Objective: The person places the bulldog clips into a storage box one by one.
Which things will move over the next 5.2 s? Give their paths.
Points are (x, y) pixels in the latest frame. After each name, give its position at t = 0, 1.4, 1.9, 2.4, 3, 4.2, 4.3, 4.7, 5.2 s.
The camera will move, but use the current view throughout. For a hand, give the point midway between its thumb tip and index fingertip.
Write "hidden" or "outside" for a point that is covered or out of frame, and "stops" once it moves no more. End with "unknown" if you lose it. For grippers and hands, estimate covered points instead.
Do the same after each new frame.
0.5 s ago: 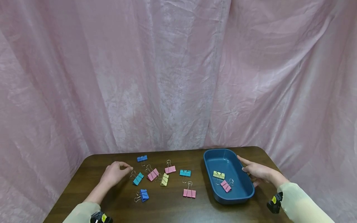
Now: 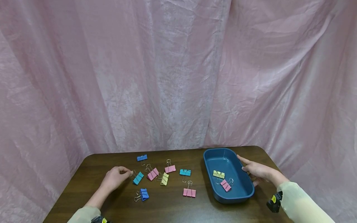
teal bulldog clip: (138, 178) (138, 178) (137, 177) (135, 171) (136, 164) (150, 162) (151, 162) (159, 162) (167, 162)
left hand: (131, 172) (131, 173) (131, 172) (129, 166) (129, 158) (144, 156) (146, 155) (154, 156) (161, 156)

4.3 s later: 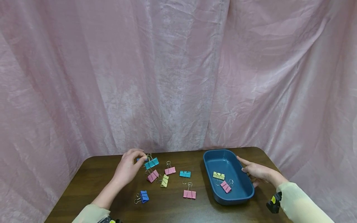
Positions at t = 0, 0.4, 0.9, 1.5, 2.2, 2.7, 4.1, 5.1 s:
teal bulldog clip: (151, 164) (159, 163) (167, 164) (175, 165) (184, 166) (189, 168) (207, 173) (216, 178)
left hand: (146, 157) (154, 157) (161, 158) (170, 158) (179, 160) (184, 161) (202, 165) (212, 169)

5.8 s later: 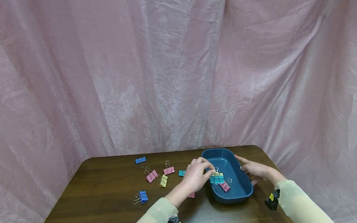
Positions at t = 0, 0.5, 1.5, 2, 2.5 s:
teal bulldog clip: (217, 180) (219, 181) (220, 190) stops
left hand: (213, 171) (215, 172) (205, 163) (197, 160) (190, 158)

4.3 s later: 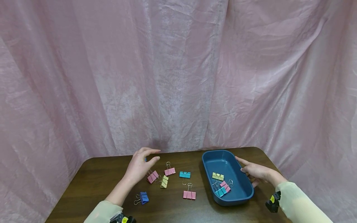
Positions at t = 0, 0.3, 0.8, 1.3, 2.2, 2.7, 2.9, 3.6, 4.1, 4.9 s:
left hand: (159, 154) (155, 153) (149, 153) (147, 154) (143, 160) (143, 164) (144, 165) (145, 167) stops

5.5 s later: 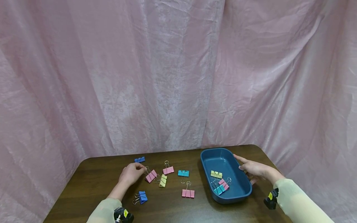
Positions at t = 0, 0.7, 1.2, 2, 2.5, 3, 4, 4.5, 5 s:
pink bulldog clip: (151, 176) (151, 176) (151, 176) (150, 173) (149, 169) (147, 165) (154, 161) (159, 161) (168, 161)
left hand: (144, 168) (144, 169) (144, 169) (144, 165) (143, 161) (140, 158) (148, 154) (154, 153) (163, 153)

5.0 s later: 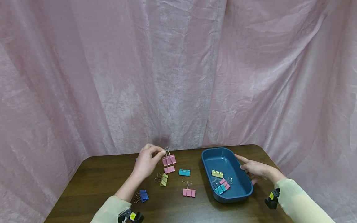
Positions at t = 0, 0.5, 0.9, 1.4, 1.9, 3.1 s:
pink bulldog clip: (169, 160) (177, 160) (184, 161) (191, 161) (196, 161) (205, 162)
left hand: (164, 152) (173, 152) (179, 153) (186, 152) (193, 152) (202, 152)

